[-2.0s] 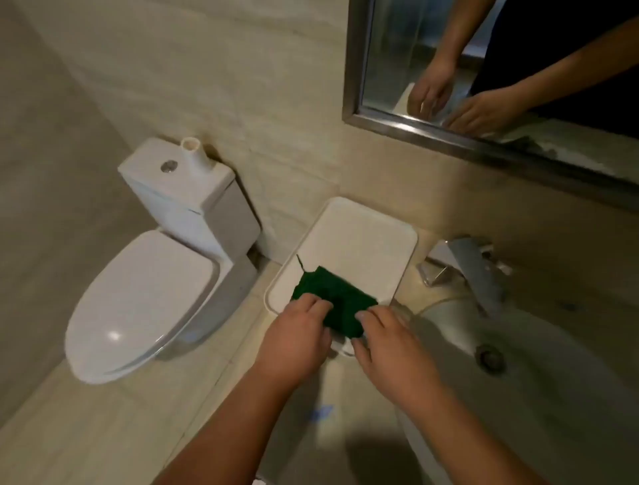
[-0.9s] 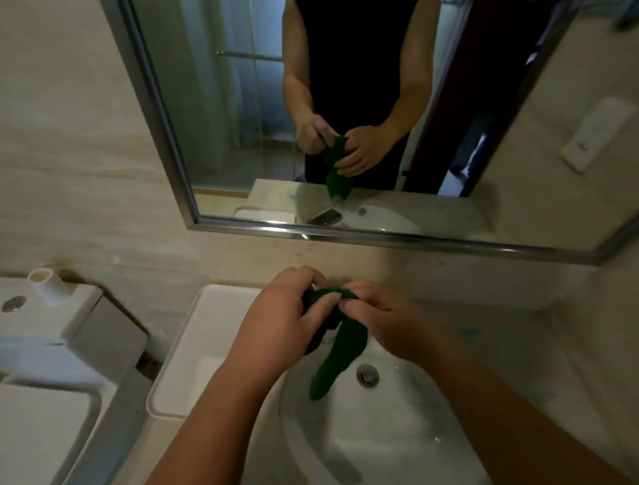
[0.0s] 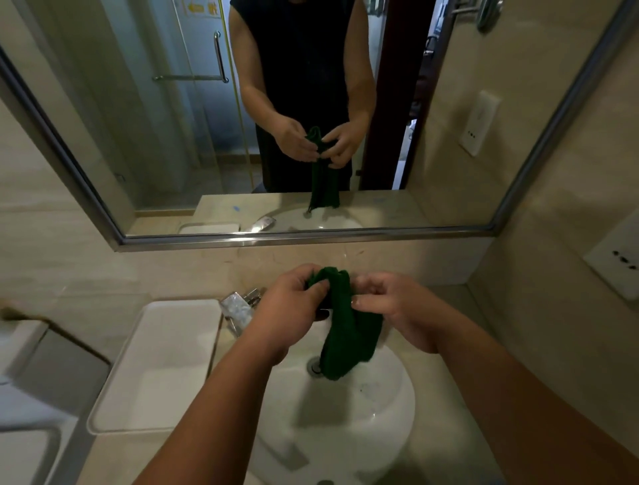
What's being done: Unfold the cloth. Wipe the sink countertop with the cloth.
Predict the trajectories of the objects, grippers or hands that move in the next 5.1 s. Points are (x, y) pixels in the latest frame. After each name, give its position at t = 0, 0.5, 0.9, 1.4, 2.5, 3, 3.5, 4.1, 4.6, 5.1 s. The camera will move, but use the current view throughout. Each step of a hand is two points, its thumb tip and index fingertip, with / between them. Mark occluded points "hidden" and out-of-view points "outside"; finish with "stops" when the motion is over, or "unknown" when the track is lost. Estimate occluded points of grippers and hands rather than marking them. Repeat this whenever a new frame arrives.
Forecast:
green cloth: (346, 325) (361, 319) (354, 314) (372, 354) (402, 440) outside outside (469, 446) (426, 443) (451, 431)
left hand: (323, 282)/(337, 284) (308, 282)/(314, 293) (310, 279)/(308, 286) (382, 322)/(384, 328) (383, 442)/(382, 424) (458, 451)/(488, 459) outside/(428, 459) outside/(395, 471) outside outside/(390, 472)
right hand: (350, 303)/(341, 292) (378, 285)/(385, 282) (392, 291)/(395, 293) (382, 311)/(380, 299) (464, 400)/(468, 405) outside/(480, 467) outside/(581, 470) (430, 450)/(441, 416) (450, 422)/(436, 413) (417, 435)/(417, 405)

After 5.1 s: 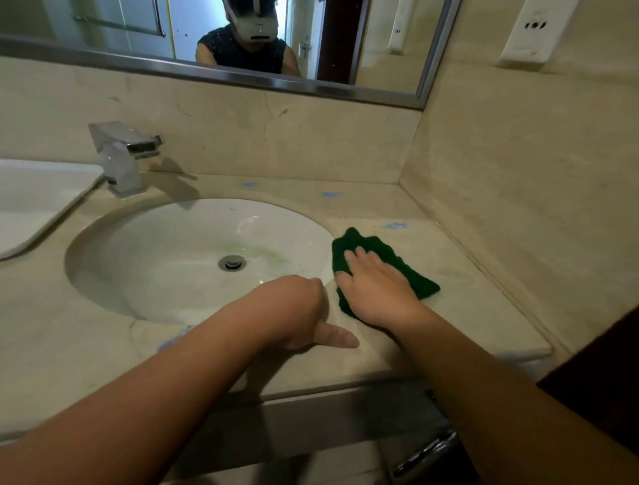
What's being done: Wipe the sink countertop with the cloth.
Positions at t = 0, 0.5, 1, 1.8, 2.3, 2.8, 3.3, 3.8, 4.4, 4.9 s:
green cloth: (379, 267) (432, 240) (356, 241) (413, 219) (348, 197) (317, 219) (367, 197) (283, 180) (293, 188) (375, 210)
left hand: (357, 337)/(306, 313) (370, 337)/(356, 263) (370, 329)/(357, 273) (355, 269)/(353, 246) (351, 273)/(347, 246) (333, 262)/(333, 242) (230, 221)/(235, 184) (227, 224)/(235, 182) (219, 222)/(230, 181) (217, 219)/(230, 181)
right hand: (340, 271)/(343, 252) (434, 212)/(432, 219) (340, 246)/(330, 241) (387, 222)/(387, 220) (357, 181)/(348, 185) (327, 210)/(314, 209) (361, 201)/(362, 199) (289, 174)/(278, 172) (294, 199)/(288, 188) (367, 194)/(367, 193)

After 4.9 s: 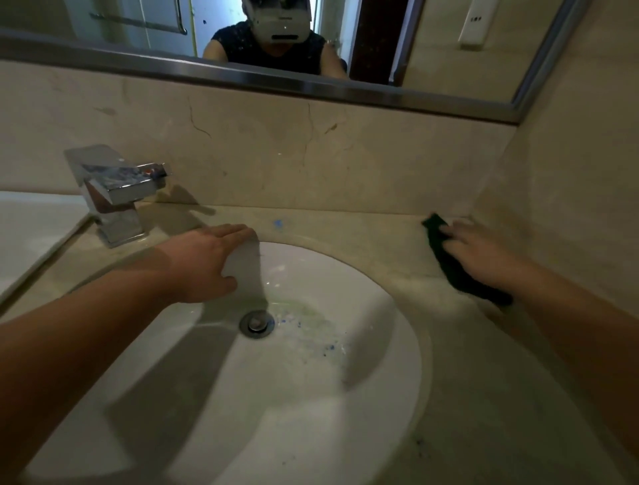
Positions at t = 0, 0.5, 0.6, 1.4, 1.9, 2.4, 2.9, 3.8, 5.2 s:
green cloth: (454, 263) (321, 222) (313, 221) (282, 210) (176, 231) (207, 212) (301, 225) (345, 318) (89, 367)
left hand: (241, 280)/(260, 224) (202, 279)/(225, 221) (201, 277)/(224, 219) (133, 308)/(164, 254) (131, 313)/(158, 263) (130, 313)/(156, 265) (136, 317)/(162, 260) (244, 346)/(244, 293) (85, 389)/(128, 302)
right hand: (446, 241)/(439, 236) (321, 222)/(313, 210) (310, 220)/(302, 208) (292, 223)/(283, 208) (199, 234)/(166, 233) (191, 227)/(175, 210) (289, 226)/(289, 209) (387, 263)/(352, 259) (242, 200)/(199, 217)

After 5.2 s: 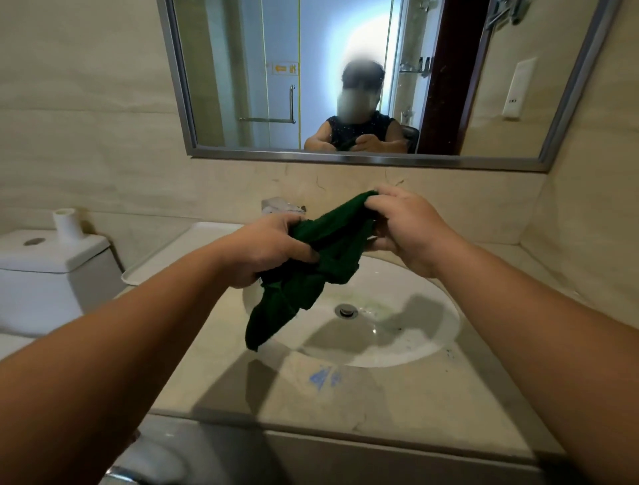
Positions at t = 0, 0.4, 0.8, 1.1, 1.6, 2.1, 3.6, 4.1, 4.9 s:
green cloth: (315, 258) (279, 283) (306, 390) (343, 387) (361, 348) (345, 353) (316, 358) (92, 366) (285, 348)
left hand: (315, 263)/(320, 245) (264, 259)/(294, 258) (275, 426)/(326, 379) (327, 424)/(356, 365) (344, 368)/(373, 335) (335, 348)/(353, 335) (308, 355)/(322, 334) (92, 386)/(108, 338) (279, 328)/(295, 306)
right hand: (364, 207)/(352, 211) (324, 287)/(300, 290) (381, 307)/(376, 317) (399, 436)/(386, 370) (397, 434)/(385, 366) (397, 435)/(385, 364) (294, 431)/(308, 364) (243, 399)/(261, 329) (276, 410)/(297, 361)

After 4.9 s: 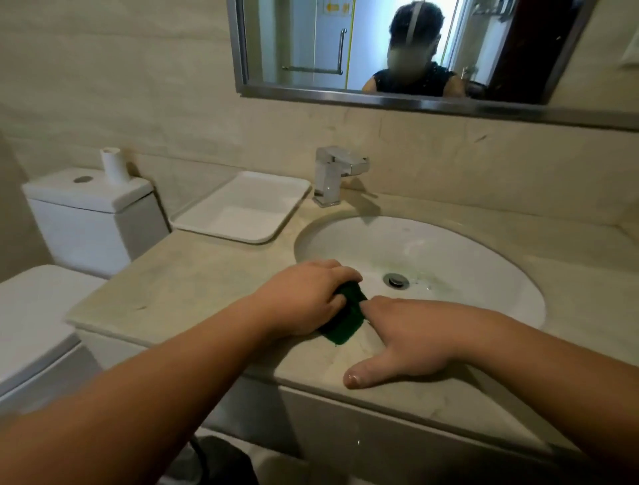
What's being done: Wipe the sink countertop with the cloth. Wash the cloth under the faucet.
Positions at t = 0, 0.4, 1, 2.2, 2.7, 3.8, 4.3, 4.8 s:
green cloth: (345, 312) (119, 305) (290, 275) (358, 341) (394, 298) (355, 236) stops
left hand: (341, 290)/(358, 267) (107, 298)/(129, 256) (290, 282)/(301, 246) (372, 385)/(393, 322) (394, 283)/(406, 268) (348, 189)/(353, 204) (354, 195)/(361, 201) (366, 190)/(362, 203)
right hand: (343, 380)/(359, 328) (271, 368)/(282, 269) (309, 388)/(313, 292) (421, 416)/(406, 308) (451, 418)/(438, 324) (364, 159)/(374, 179) (372, 174)/(376, 191) (365, 200)/(373, 208)

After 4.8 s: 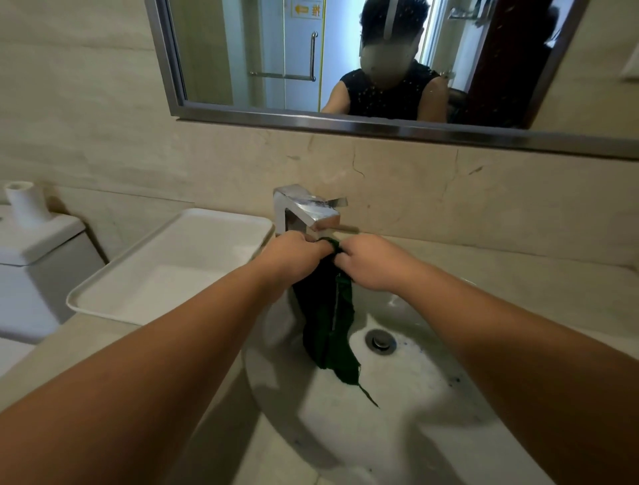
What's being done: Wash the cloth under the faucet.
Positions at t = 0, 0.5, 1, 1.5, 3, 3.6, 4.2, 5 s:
green cloth: (329, 308) (336, 300) (376, 278) (355, 306) (339, 317) (322, 293) (355, 293) (327, 287)
left hand: (337, 249)/(334, 262) (347, 298)/(343, 283) (335, 282)/(330, 282) (321, 271)/(321, 274) (327, 255)/(331, 261) (303, 248)/(315, 239) (302, 259)/(305, 248) (322, 265)/(331, 264)
right hand: (337, 255)/(348, 266) (340, 235)/(331, 243) (419, 205)/(415, 211) (379, 234)/(379, 239) (336, 273)/(319, 264) (330, 326)/(331, 318) (402, 320)/(407, 321) (339, 312)/(345, 249)

